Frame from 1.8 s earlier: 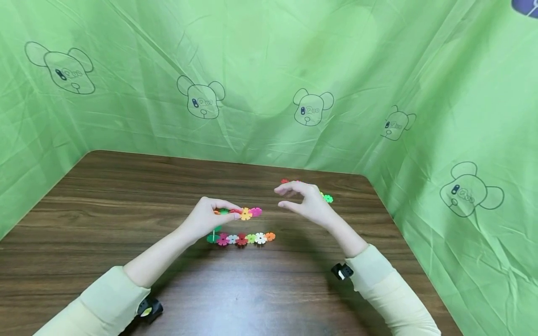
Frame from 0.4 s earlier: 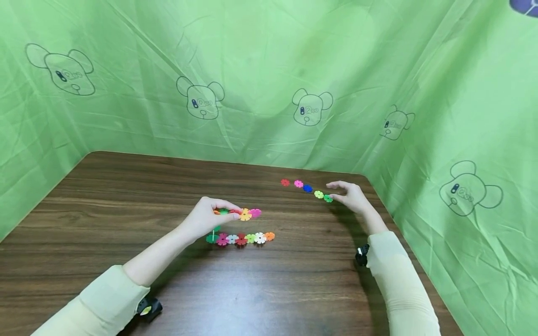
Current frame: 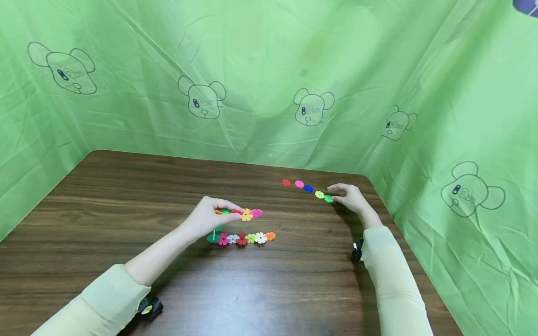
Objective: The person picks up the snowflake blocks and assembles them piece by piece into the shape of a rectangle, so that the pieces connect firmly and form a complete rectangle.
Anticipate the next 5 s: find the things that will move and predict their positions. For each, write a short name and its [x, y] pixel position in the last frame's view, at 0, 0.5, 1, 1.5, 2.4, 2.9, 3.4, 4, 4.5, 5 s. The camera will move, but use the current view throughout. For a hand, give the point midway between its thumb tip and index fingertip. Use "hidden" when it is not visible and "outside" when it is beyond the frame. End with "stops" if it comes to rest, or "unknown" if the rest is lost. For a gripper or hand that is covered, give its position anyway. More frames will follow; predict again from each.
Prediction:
mint green snowflake block: [329, 199] [329, 199] [329, 198] [325, 192] [304, 186] [288, 196] [272, 209] [266, 213] [267, 216] [265, 218]
left hand: [240, 216] [240, 216] [239, 216] [240, 216] [239, 214] [238, 215] [238, 216] [240, 218] [247, 221] [249, 223]
right hand: [330, 194] [329, 197] [329, 198] [325, 192] [304, 182] [287, 193] [271, 206] [265, 210] [264, 212] [261, 214]

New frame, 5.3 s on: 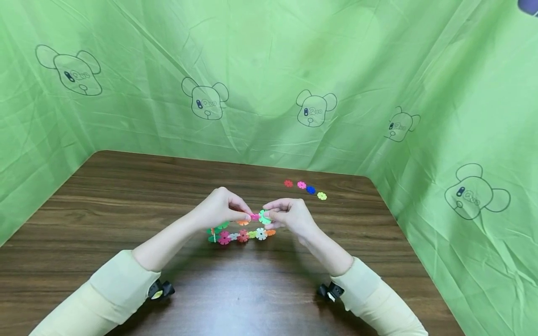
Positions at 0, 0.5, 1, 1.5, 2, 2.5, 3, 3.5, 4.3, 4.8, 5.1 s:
yellow-green snowflake block: [322, 196] [322, 196] [322, 196] [322, 196] [322, 196] [322, 196] [320, 195] [323, 194] [318, 184] [308, 183] [296, 185]
right hand: [263, 212] [263, 213] [271, 207] [303, 191] [321, 187] [323, 191] [322, 195] [322, 196] [319, 183] [308, 182] [296, 184]

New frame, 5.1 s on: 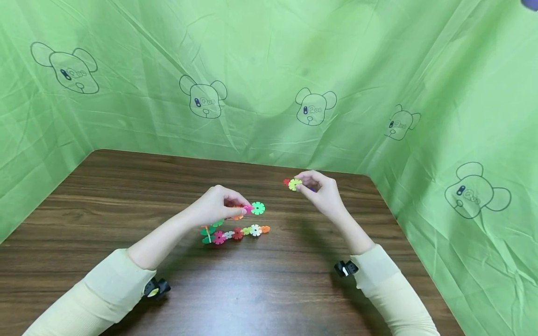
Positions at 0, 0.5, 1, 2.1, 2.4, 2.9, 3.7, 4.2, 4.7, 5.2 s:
multicolored snowflake block assembly: [232, 230] [232, 230] [232, 230] [231, 233] [232, 233] [229, 235] [229, 239] [236, 241] [246, 242] [247, 248]
mint green snowflake block: [257, 208] [258, 209] [259, 210] [255, 211] [256, 214] [254, 212] [243, 200] [241, 200] [238, 206] [235, 211]
yellow-green snowflake block: [295, 185] [276, 201] [269, 207] [265, 209] [264, 211] [263, 209] [249, 194] [247, 194] [240, 197] [236, 203]
left hand: [247, 214] [247, 214] [247, 215] [246, 214] [248, 216] [245, 214] [234, 204] [233, 204] [231, 207] [231, 209]
right hand: [296, 183] [277, 202] [270, 208] [266, 210] [264, 212] [267, 204] [308, 185] [312, 187] [309, 189] [308, 189]

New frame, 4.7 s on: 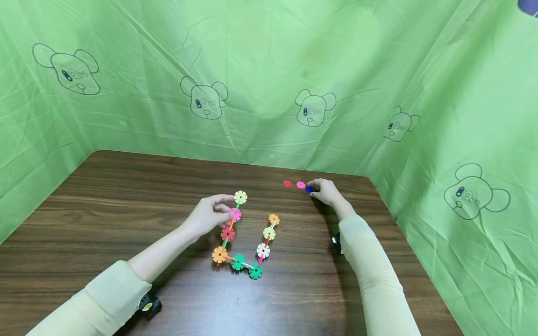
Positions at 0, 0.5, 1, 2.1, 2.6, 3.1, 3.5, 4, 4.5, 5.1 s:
mint green snowflake block: [238, 206] [235, 212] [230, 216] [229, 211] [230, 209] [233, 207] [237, 208] [238, 210] stops
yellow-green snowflake block: [240, 197] [237, 204] [232, 206] [230, 202] [231, 199] [234, 199] [237, 199] [239, 200] [237, 205] [237, 204]
blue snowflake block: [309, 189] [308, 190] [310, 190] [295, 182] [273, 187] [259, 194] [253, 197] [250, 200] [247, 203] [246, 203]
right hand: [308, 190] [308, 190] [309, 192] [292, 183] [270, 190] [257, 198] [252, 200] [248, 201] [245, 206] [244, 207]

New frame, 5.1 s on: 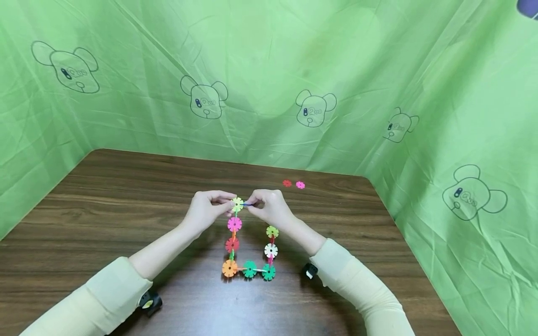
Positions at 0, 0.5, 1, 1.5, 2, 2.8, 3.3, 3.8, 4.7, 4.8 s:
multicolored snowflake block assembly: [251, 245] [254, 244] [254, 245] [253, 245] [252, 245] [252, 245] [252, 245] [252, 241] [252, 228] [252, 228]
pink snowflake block: [300, 185] [300, 185] [300, 185] [300, 185] [300, 185] [300, 188] [300, 189] [295, 183] [274, 187] [270, 189]
right hand: [244, 207] [245, 203] [267, 194] [285, 188] [295, 185] [298, 187] [298, 190] [294, 182] [271, 185] [267, 188]

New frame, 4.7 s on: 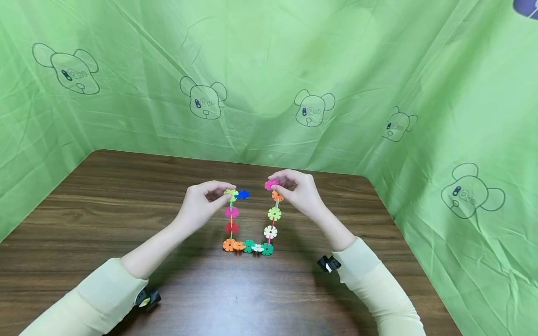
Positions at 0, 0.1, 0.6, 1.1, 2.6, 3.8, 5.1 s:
pink snowflake block: [272, 185] [268, 188] [257, 194] [256, 197] [254, 201] [249, 198] [247, 198]
left hand: [230, 193] [229, 193] [231, 196] [234, 197] [240, 201] [236, 199] [236, 199]
right hand: [270, 184] [266, 187] [254, 194] [252, 198] [250, 201] [289, 181] [284, 186]

